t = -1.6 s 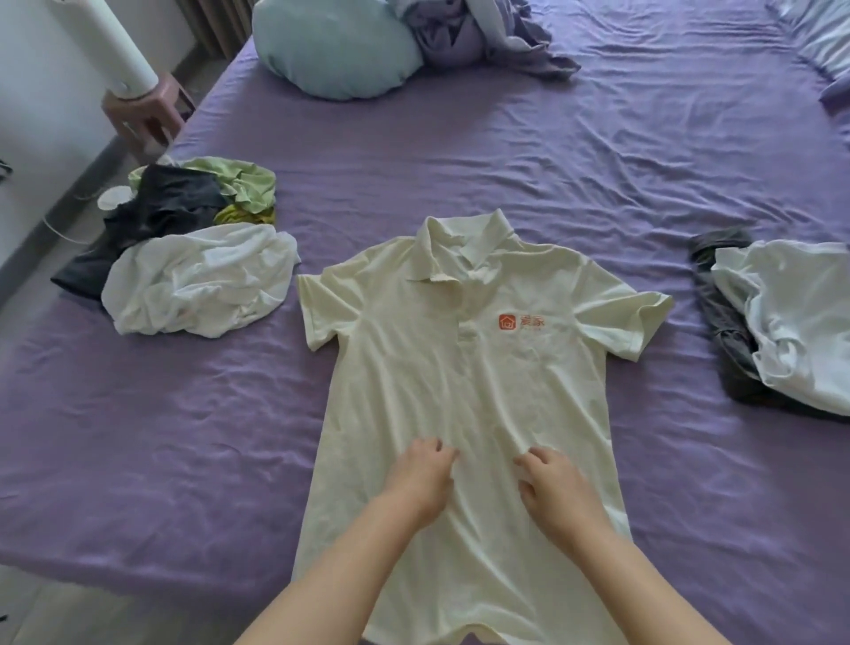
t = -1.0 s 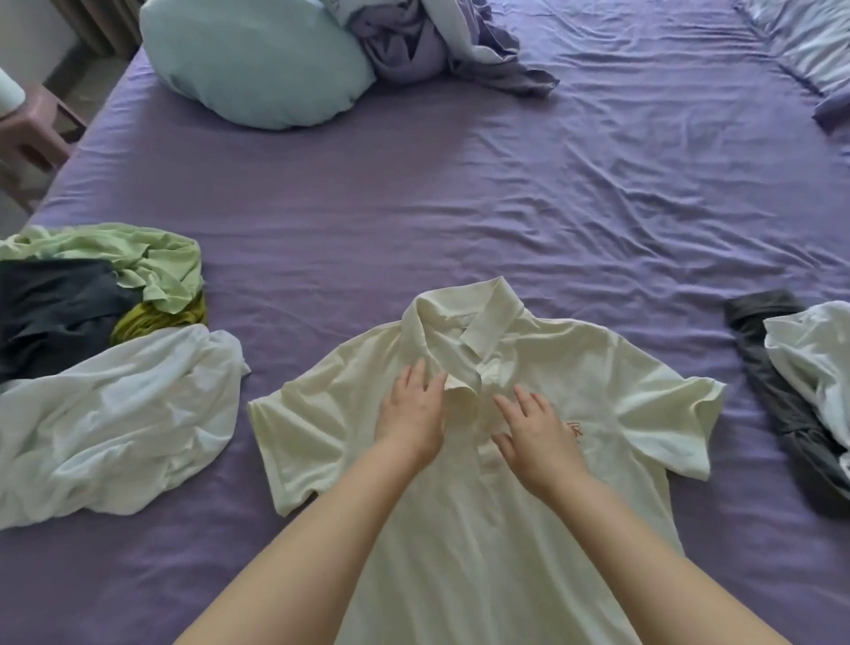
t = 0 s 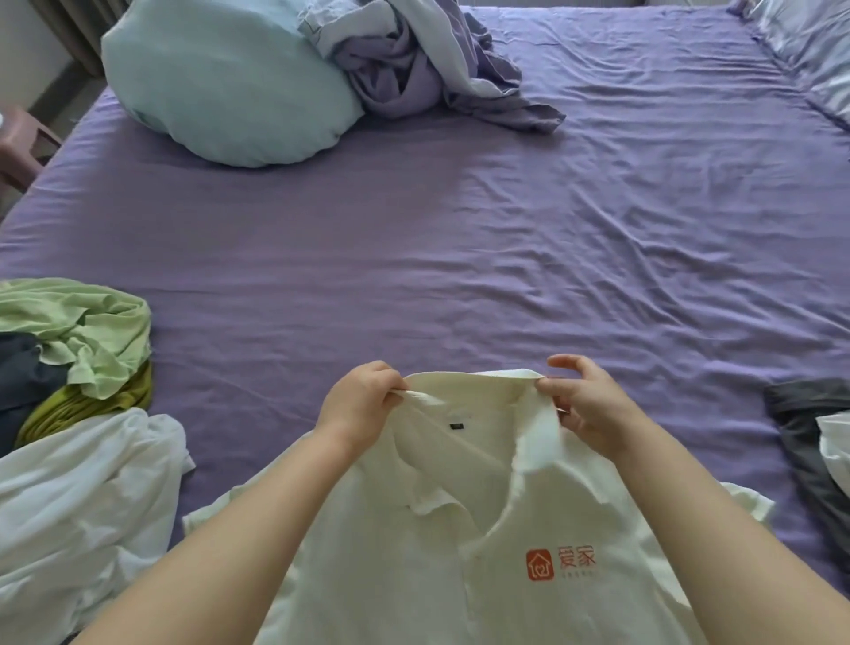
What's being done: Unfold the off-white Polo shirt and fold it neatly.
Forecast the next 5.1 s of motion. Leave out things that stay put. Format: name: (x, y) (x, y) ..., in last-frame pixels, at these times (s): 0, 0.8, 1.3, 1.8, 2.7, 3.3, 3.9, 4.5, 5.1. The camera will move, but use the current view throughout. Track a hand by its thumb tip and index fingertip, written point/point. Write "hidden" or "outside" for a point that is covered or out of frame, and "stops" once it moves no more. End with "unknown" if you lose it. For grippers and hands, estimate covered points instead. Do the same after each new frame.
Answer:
off-white polo shirt: (471, 579) (471, 589) (486, 583) (503, 619) outside outside outside outside outside
left hand: (395, 388)/(405, 384) (473, 382)/(461, 381) (547, 401)/(524, 379) (557, 454)/(589, 418) (536, 462)/(556, 428) (245, 566)/(235, 511) (220, 523)/(191, 547) (370, 556)/(370, 492) outside
right hand: (537, 385)/(543, 363) (538, 423)/(546, 393) (581, 415)/(585, 397) (700, 539)/(780, 504) (608, 518)/(613, 477) (419, 588)/(424, 515) (287, 545)/(302, 473) outside outside

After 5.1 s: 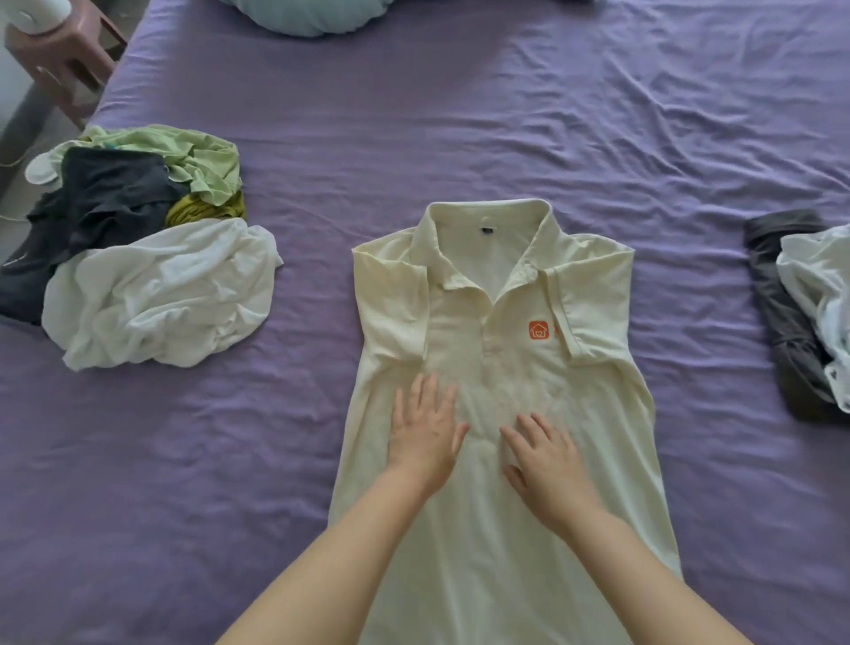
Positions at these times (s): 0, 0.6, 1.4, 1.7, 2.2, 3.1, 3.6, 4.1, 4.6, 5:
off-white polo shirt: (494, 432) (504, 456) (509, 437) (504, 398) (495, 370) (490, 335) (492, 303) (483, 295) (482, 290) (484, 287)
left hand: (465, 414)/(449, 374) outside (468, 533)/(468, 519) (458, 425)/(457, 432) (457, 430)/(445, 407) (368, 294)/(364, 269) (358, 239)/(359, 222) (366, 218)/(374, 233) (367, 221)/(339, 212) (364, 196)/(371, 191)
right hand: (502, 453)/(500, 411) outside (555, 497)/(557, 506) (539, 441)/(541, 427) (507, 373)/(507, 336) (544, 271)/(549, 285) (541, 216)/(537, 205) (530, 224)/(531, 212) (524, 222)/(522, 210) (529, 217)/(529, 205)

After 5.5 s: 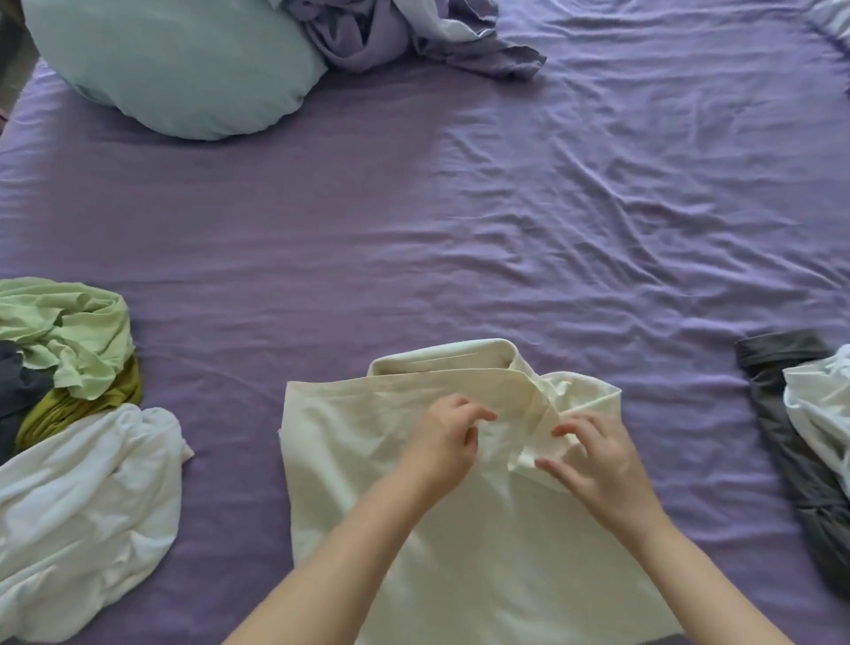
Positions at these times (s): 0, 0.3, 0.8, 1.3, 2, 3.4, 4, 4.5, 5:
off-white polo shirt: (465, 505) (466, 508) (472, 504) (468, 503) (385, 530) (377, 514) (382, 513) outside outside
left hand: (463, 421)/(489, 412) (502, 446)/(528, 417) (552, 451)/(554, 409) (553, 443)/(546, 403) (265, 511)/(328, 507) (360, 538)/(360, 500) (346, 605)/(312, 583) outside outside
right hand: (541, 470)/(554, 440) (602, 460)/(597, 450) (629, 412)/(632, 398) (606, 495)/(634, 437) (332, 594)/(296, 513) (339, 456)/(344, 398) (457, 614)/(444, 555) outside outside/(442, 589)

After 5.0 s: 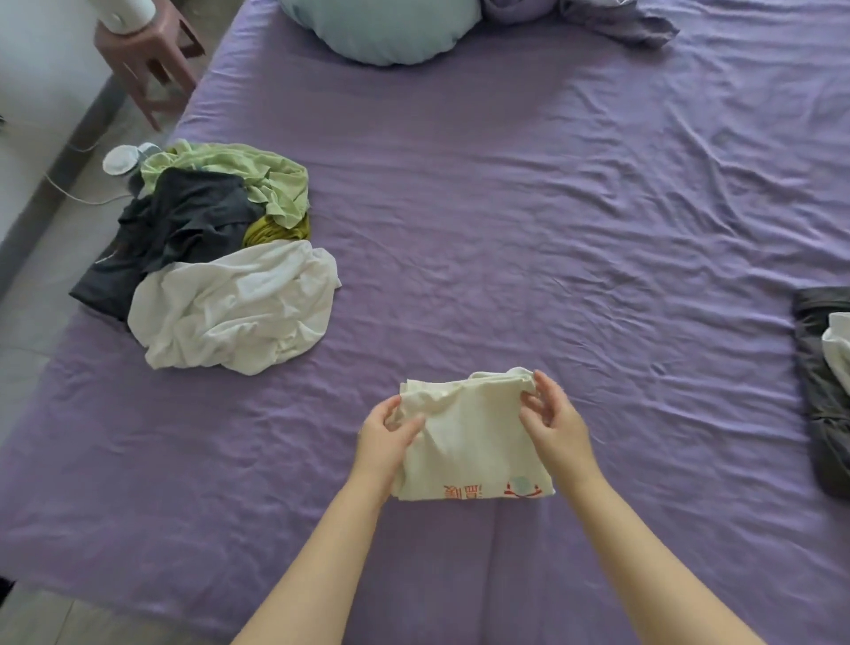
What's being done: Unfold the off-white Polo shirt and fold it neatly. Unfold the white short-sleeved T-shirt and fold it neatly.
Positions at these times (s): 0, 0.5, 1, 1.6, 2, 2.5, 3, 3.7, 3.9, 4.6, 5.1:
off-white polo shirt: (471, 439) (468, 440) (605, 438) outside outside outside stops
left hand: (423, 415)/(402, 399) (427, 400)/(416, 423) (546, 374)/(552, 399) outside outside outside/(845, 366) (809, 480)/(762, 426) outside outside (129, 422)/(138, 412) (222, 321)/(221, 308)
right hand: (520, 413)/(519, 376) (506, 400)/(532, 404) (678, 391)/(675, 402) outside outside outside outside/(849, 438) outside outside (197, 407)/(235, 379) (234, 351)/(257, 341)

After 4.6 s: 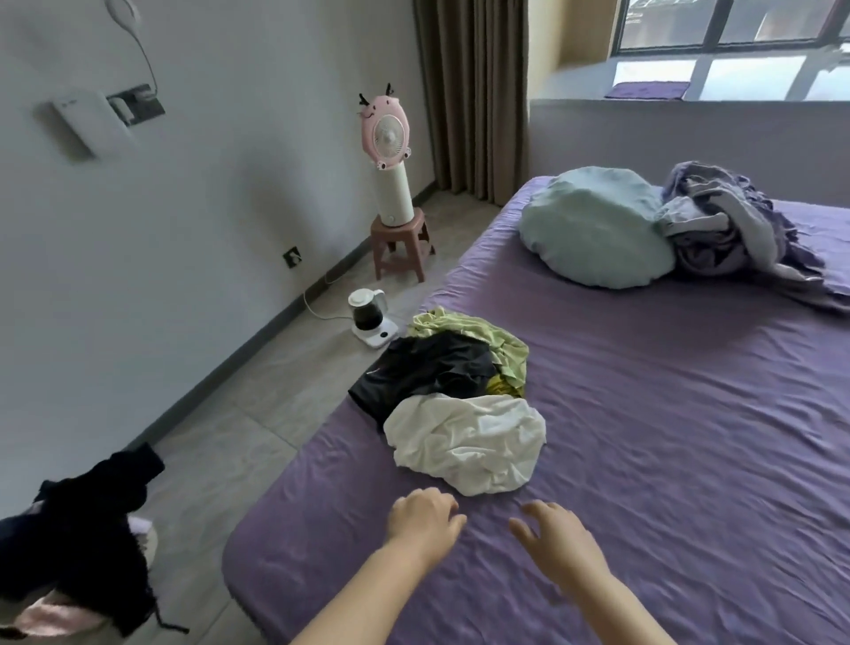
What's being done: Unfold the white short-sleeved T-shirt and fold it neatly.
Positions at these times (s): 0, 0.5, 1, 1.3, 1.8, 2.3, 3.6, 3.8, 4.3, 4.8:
white short-sleeved T-shirt: (466, 442) (460, 436) (476, 411) (518, 429) (668, 513) (697, 523) (707, 491) (752, 531) (662, 498) (619, 456)
left hand: (465, 508)/(453, 501) (463, 444)/(460, 434) (495, 365)/(493, 367) (545, 325)/(537, 330) (708, 267)/(698, 286) (782, 418)/(719, 360) (736, 267)/(696, 240) outside outside (714, 283)/(677, 281)
right hand: (508, 513)/(519, 500) (492, 474)/(501, 471) (504, 405)/(517, 380) (561, 347)/(563, 346) (795, 336)/(762, 330) (774, 248)/(753, 271) outside outside (833, 335)/outside (732, 296)/(739, 287)

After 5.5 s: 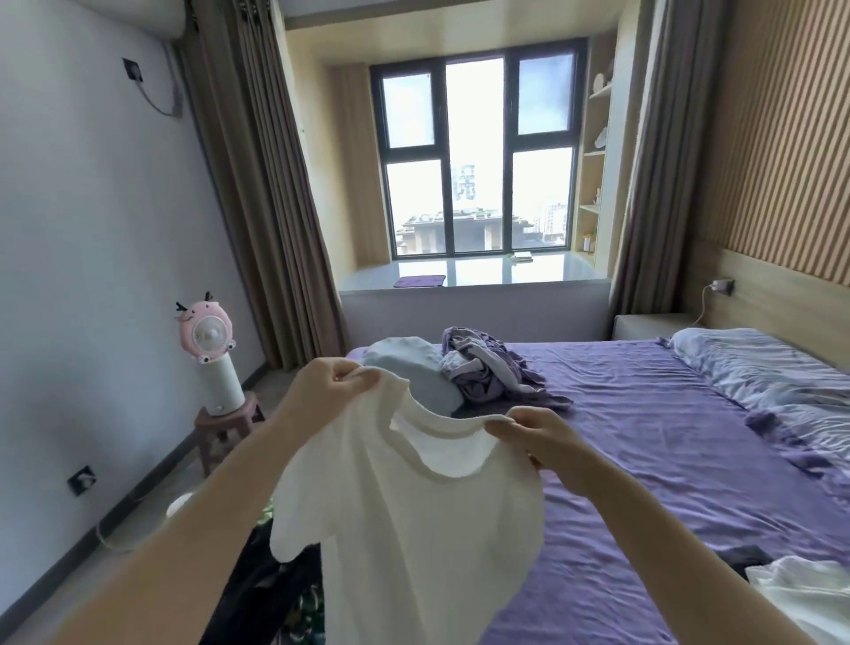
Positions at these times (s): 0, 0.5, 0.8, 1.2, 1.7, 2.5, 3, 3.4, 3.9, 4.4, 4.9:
white short-sleeved T-shirt: (418, 525) (453, 552) (464, 563) (486, 563) (531, 595) outside outside outside outside outside outside
left hand: (380, 372)/(357, 397) (445, 420)/(419, 433) (409, 445)/(406, 406) (375, 430)/(372, 432) (399, 460)/(405, 472) (415, 603)/(420, 608) (444, 624)/(447, 630) (439, 543)/(440, 547) (446, 541)/(444, 537) (598, 600)/(592, 580) (611, 606)/(592, 592)
right hand: (485, 423)/(514, 437) (472, 457)/(465, 449) (518, 415)/(517, 422) (573, 415)/(574, 418) (626, 458)/(622, 461) (632, 637)/(630, 636) (583, 628)/(579, 630) (569, 559)/(568, 560) (555, 553)/(560, 549) (604, 625)/(613, 617) (612, 634)/(612, 633)

